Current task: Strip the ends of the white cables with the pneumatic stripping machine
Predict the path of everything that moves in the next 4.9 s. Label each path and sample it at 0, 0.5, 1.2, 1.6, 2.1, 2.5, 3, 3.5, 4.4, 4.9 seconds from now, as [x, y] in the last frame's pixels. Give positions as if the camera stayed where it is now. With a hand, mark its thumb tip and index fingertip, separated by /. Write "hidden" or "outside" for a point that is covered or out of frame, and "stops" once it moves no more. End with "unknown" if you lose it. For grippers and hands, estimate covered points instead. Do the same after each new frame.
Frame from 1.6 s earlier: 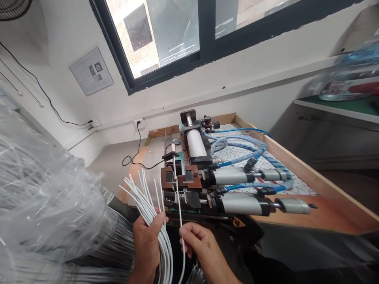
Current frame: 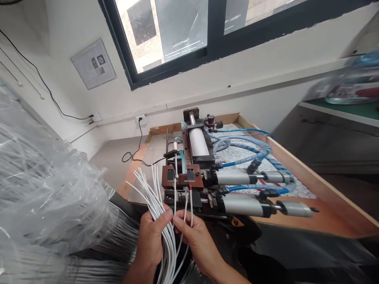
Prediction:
bundle of white cables: [167, 233] [167, 230] [168, 235] [166, 239] [164, 240] stops
left hand: [170, 211]/[169, 210] [164, 206]/[167, 205] [176, 226]/[177, 227] [169, 218]/[168, 220] [174, 229]/[170, 232] [164, 218]/[167, 224] [167, 221]/[166, 220] [165, 219]/[170, 220] [165, 220]/[166, 222] [169, 224]/[167, 223]
right hand: [174, 217]/[173, 222] [181, 208]/[182, 218] [179, 210]/[178, 217] [184, 217]/[184, 226] [175, 210]/[170, 216] [183, 226]/[180, 234] [178, 217]/[175, 219] [182, 222]/[180, 230] [183, 213]/[179, 215] [178, 207]/[172, 212]

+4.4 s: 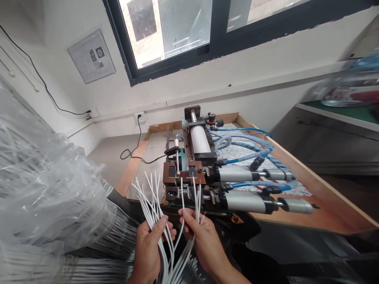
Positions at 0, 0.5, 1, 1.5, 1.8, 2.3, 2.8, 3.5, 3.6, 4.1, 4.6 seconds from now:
left hand: [165, 217]/[166, 219] [169, 221]/[167, 220] [166, 218]/[168, 220] [170, 222]/[169, 224] [167, 218]/[166, 219] [169, 222]/[165, 215] [157, 214]/[161, 215] [167, 220]/[169, 224] [170, 221]/[171, 226] [170, 222]/[170, 224] [176, 226]/[167, 215]
right hand: [184, 211]/[179, 213] [179, 204]/[173, 209] [182, 218]/[180, 227] [175, 214]/[172, 221] [182, 214]/[178, 218] [178, 208]/[173, 215] [184, 213]/[181, 218] [171, 218]/[170, 228] [174, 216]/[172, 222] [182, 205]/[179, 208] [177, 212]/[175, 218]

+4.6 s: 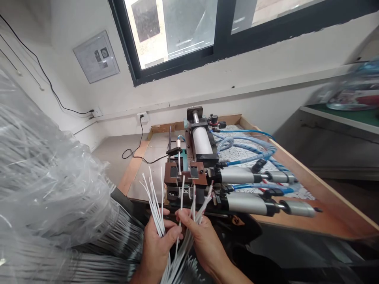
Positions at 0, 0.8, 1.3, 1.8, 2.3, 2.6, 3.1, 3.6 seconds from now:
bundle of white cables: [165, 238] [170, 240] [165, 239] [165, 239] [168, 241] [160, 250] [161, 274] [167, 260]
left hand: [178, 225]/[169, 214] [176, 225]/[181, 235] [163, 218]/[165, 212] [168, 220]/[170, 218] [173, 224]/[176, 224] [169, 220]/[168, 213] [174, 246]/[176, 237] [183, 239]/[180, 233]
right hand: [179, 211]/[177, 217] [178, 211]/[178, 220] [184, 205]/[180, 212] [181, 208]/[177, 215] [185, 217]/[178, 222] [180, 245]/[177, 255] [181, 279]/outside [187, 268]/outside

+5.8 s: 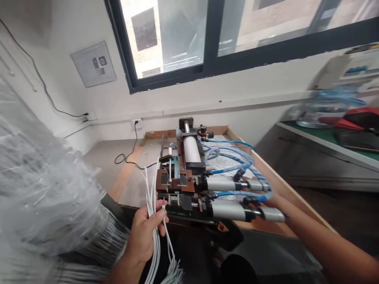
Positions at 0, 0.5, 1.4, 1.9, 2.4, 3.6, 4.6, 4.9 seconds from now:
bundle of white cables: [156, 233] [157, 228] [155, 229] [152, 237] [162, 238] [156, 243] [152, 243] [152, 243]
red-handled cutters: hidden hidden [231, 201] [242, 198] [253, 196] stops
left hand: [163, 209]/[165, 205] [167, 207]/[169, 202] [168, 211]/[170, 205] [160, 215]/[161, 206] [164, 223]/[174, 223] [161, 235]/[168, 237] [158, 232]/[160, 232] [160, 230]/[158, 229]

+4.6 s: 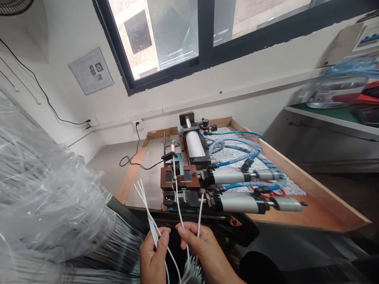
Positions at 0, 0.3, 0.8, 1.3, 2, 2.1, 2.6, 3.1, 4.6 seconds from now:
bundle of white cables: [161, 243] [161, 243] [183, 242] [175, 243] [186, 243] [186, 243] [184, 241] [185, 242] [192, 242]
left hand: [166, 232]/[169, 231] [169, 229]/[166, 228] [143, 222]/[149, 216] [173, 231]/[175, 227] [167, 229]/[173, 227] [167, 230]/[174, 227] [173, 235]/[178, 234] [174, 235]/[179, 236] [178, 238]/[185, 245]
right hand: [179, 224]/[178, 239] [171, 244]/[170, 253] [180, 214]/[177, 220] [173, 214]/[169, 225] [182, 212]/[182, 223] [181, 210]/[181, 222] [180, 217]/[179, 225] [177, 211]/[179, 224] [181, 216]/[179, 225]

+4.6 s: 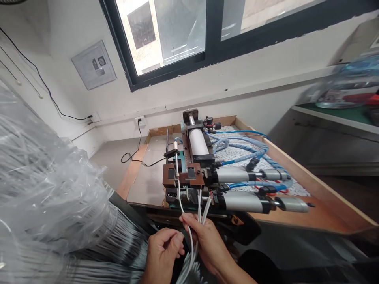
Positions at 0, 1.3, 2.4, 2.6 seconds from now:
bundle of white cables: [194, 238] [191, 282] [187, 256] [179, 274]
left hand: [180, 235]/[186, 241] [167, 237]/[169, 233] [159, 229]/[163, 227] [159, 233]/[165, 229]
right hand: [183, 213]/[181, 221] [185, 258]/[183, 262] [180, 224]/[176, 228] [174, 252]/[175, 264]

